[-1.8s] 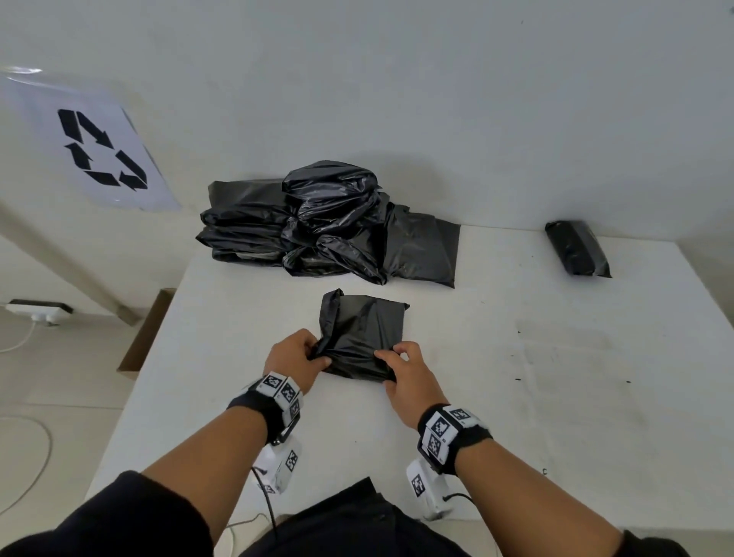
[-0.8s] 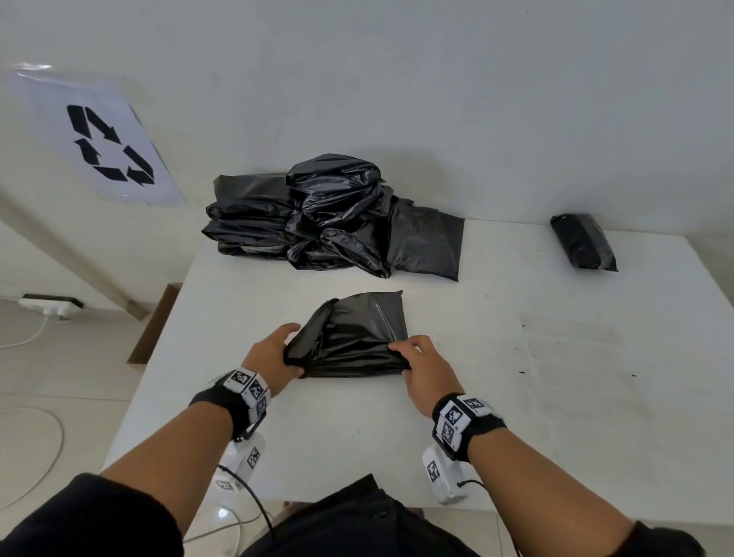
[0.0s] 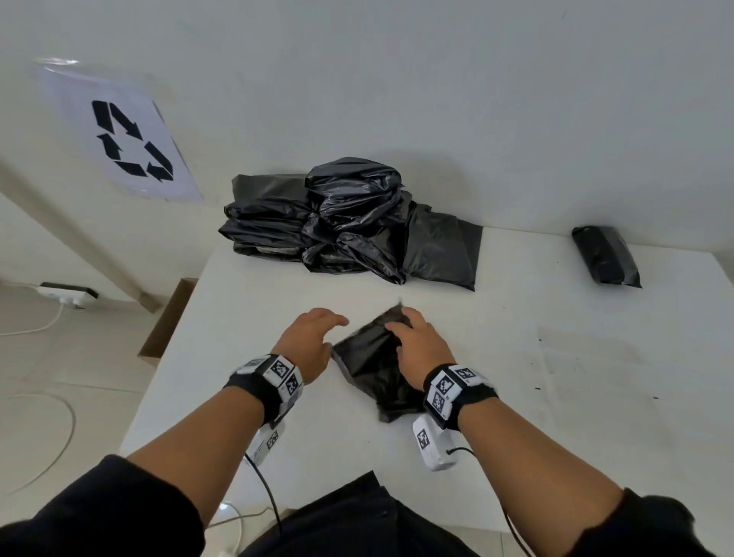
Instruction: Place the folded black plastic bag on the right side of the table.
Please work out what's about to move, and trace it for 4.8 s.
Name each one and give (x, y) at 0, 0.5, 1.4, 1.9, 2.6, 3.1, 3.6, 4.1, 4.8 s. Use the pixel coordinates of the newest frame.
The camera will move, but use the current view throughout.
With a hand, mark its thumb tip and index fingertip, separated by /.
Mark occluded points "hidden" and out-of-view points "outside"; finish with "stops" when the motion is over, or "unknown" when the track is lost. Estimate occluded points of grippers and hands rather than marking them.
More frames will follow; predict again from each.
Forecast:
black plastic bag: (376, 362) (394, 324) (390, 329) (389, 332) (386, 336) (387, 352) (378, 362) (384, 356) (376, 327)
left hand: (326, 344)/(345, 321) (385, 381)/(383, 340) (373, 377)/(369, 335) (361, 372)/(362, 333) (340, 371)/(351, 333) (346, 382)/(348, 349) (342, 346)/(347, 320) (341, 346)/(343, 320) (356, 370)/(336, 315)
right hand: (404, 348)/(387, 323) (413, 350)/(434, 332) (434, 347)/(435, 349) (425, 365)/(426, 358) (461, 332)/(453, 341) (440, 338)/(442, 356) (432, 387)/(421, 348) (459, 342)/(445, 336) (413, 356)/(416, 344)

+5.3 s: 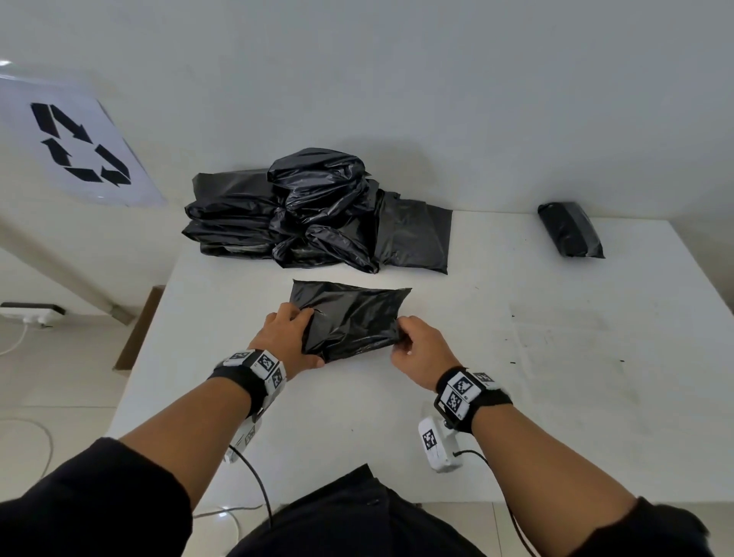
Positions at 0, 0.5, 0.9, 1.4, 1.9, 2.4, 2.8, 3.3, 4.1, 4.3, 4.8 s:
black plastic bag: (350, 319) (353, 321) (355, 323) (357, 328) (354, 334) (341, 381) (334, 368) (329, 357) (351, 352) (354, 351) (358, 354)
left hand: (324, 361)/(311, 308) (322, 363)/(310, 309) (323, 361)/(312, 309) (330, 348)/(321, 308) (322, 352)/(290, 315) (327, 352)/(333, 323) (295, 372)/(314, 353) (295, 365)/(281, 362) (280, 401)/(289, 383) (294, 392)/(293, 375) (296, 419)/(309, 385)
right hand: (393, 348)/(393, 343) (404, 360)/(401, 358) (434, 345)/(430, 362) (423, 369)/(419, 371) (406, 365)/(421, 360) (364, 358)/(351, 349) (373, 354)/(367, 350) (378, 338)/(353, 322) (409, 337)/(415, 350) (390, 366)/(396, 379) (415, 369)/(412, 373)

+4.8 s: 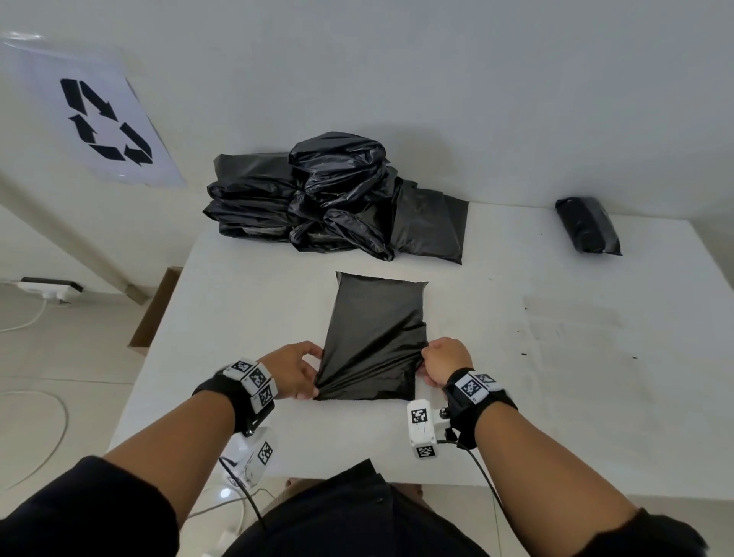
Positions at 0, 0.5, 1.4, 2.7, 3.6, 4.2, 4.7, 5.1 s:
black plastic bag: (372, 338) (379, 341) (395, 351) (395, 333) (399, 321) (398, 323) (396, 327) (401, 335)
left hand: (310, 397)/(323, 366) (336, 362)/(326, 325) (359, 350)/(380, 322) (393, 325)/(391, 292) (419, 346)/(431, 330) (419, 347)/(433, 334) (417, 349)/(428, 333) (394, 370)/(399, 343)
right hand: (427, 355)/(425, 359) (426, 361)/(421, 359) (436, 390)/(442, 392) (432, 390)/(439, 357) (450, 360)/(458, 359) (459, 362)/(454, 348) (465, 389)/(466, 386) (462, 356)/(448, 343)

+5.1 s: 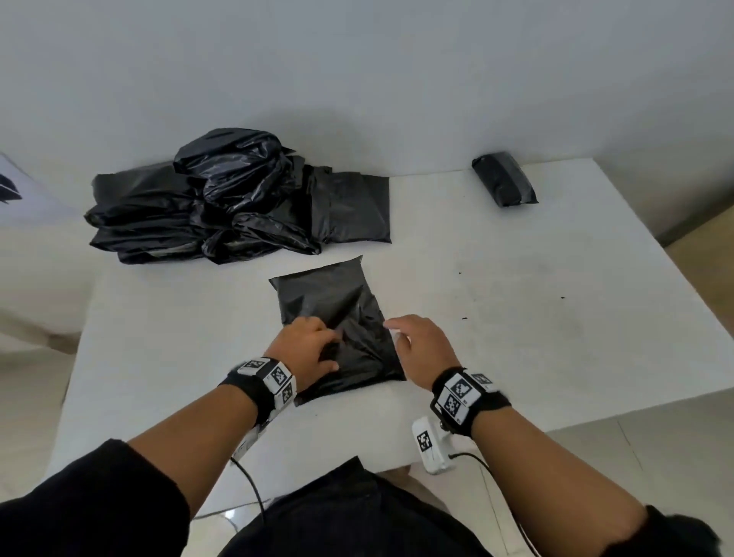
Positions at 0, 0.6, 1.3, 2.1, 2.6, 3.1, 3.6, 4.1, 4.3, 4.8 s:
black plastic bag: (338, 328) (322, 332) (315, 322) (319, 327) (314, 324) (319, 337) (321, 331) stops
left hand: (339, 365)/(339, 337) (291, 376)/(283, 365) (272, 365)/(258, 362) (262, 383)/(272, 378) (262, 371)/(268, 357) (270, 394)/(267, 393) (271, 397)/(275, 386) (276, 382)/(280, 377) (273, 367)/(274, 363) (266, 367)/(257, 366)
right hand: (401, 336)/(386, 326) (315, 323)/(301, 309) (351, 321)/(355, 311) (379, 356)/(380, 359) (361, 357)/(372, 384) (381, 381)/(380, 380) (376, 383)/(370, 376) (379, 378)/(372, 373) (369, 361)/(371, 362) (365, 342)/(381, 346)

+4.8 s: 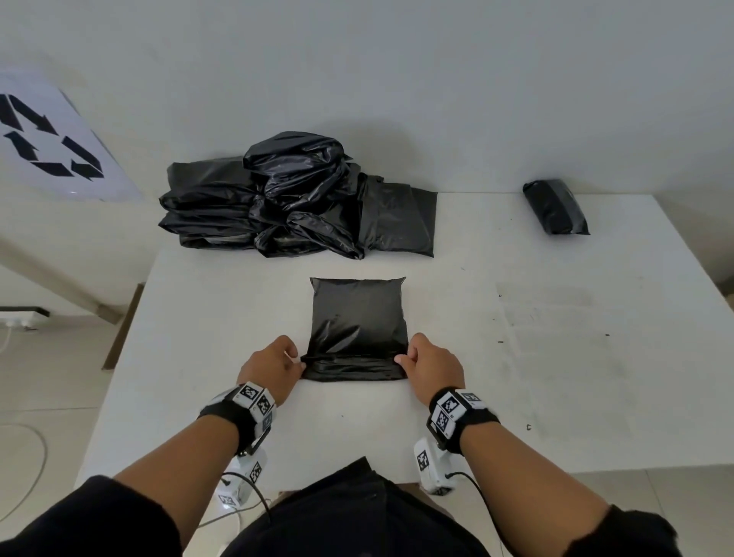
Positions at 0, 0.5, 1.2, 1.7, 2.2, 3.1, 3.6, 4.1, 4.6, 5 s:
left hand: (301, 361)/(294, 359) (321, 400)/(322, 372) (310, 363)/(323, 351) (313, 339)/(318, 340) (324, 357)/(322, 339) (313, 317)/(313, 332) (324, 349)/(323, 332) (335, 325)/(331, 303) (326, 320)/(324, 309) (332, 313)/(332, 287)
right hand: (399, 352)/(415, 358) (397, 354)/(400, 356) (402, 368)/(395, 364) (407, 342)/(408, 344) (418, 323)/(418, 334) (423, 322)/(422, 342) (428, 317)/(427, 339) (428, 320)/(429, 343) (402, 332)/(404, 332) (379, 348)/(380, 329)

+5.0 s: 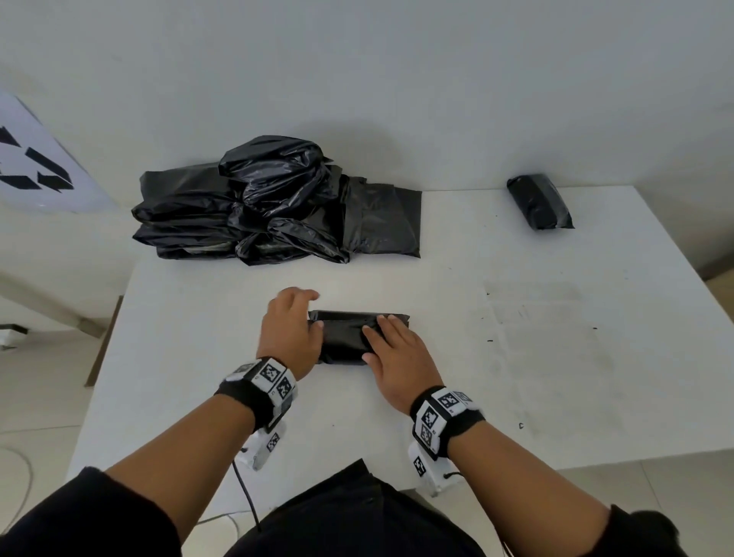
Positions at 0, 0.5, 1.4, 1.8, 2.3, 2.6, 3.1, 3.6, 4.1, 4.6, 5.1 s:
strip of clear tape: hidden hidden hidden hidden (499, 319) (501, 316) (494, 286) (397, 298) (356, 302) (351, 321) (348, 322)
left hand: (318, 322)/(317, 295) (347, 353)/(337, 311) (354, 345)/(363, 320) (354, 343)/(364, 323) (348, 342)/(358, 328) (346, 340)/(351, 335) (335, 338)/(340, 331) (334, 299)/(345, 310) (313, 319)/(313, 313) (308, 316)/(300, 315) (306, 316)/(297, 314)
right hand: (367, 355)/(368, 335) (371, 354)/(387, 321) (467, 340)/(472, 336) (491, 349)/(508, 349) (497, 340)/(496, 345) (490, 328)/(487, 335) (505, 284)/(495, 287) (437, 264)/(439, 272) (412, 292)/(409, 293) (404, 325)/(408, 332) (398, 325)/(404, 330)

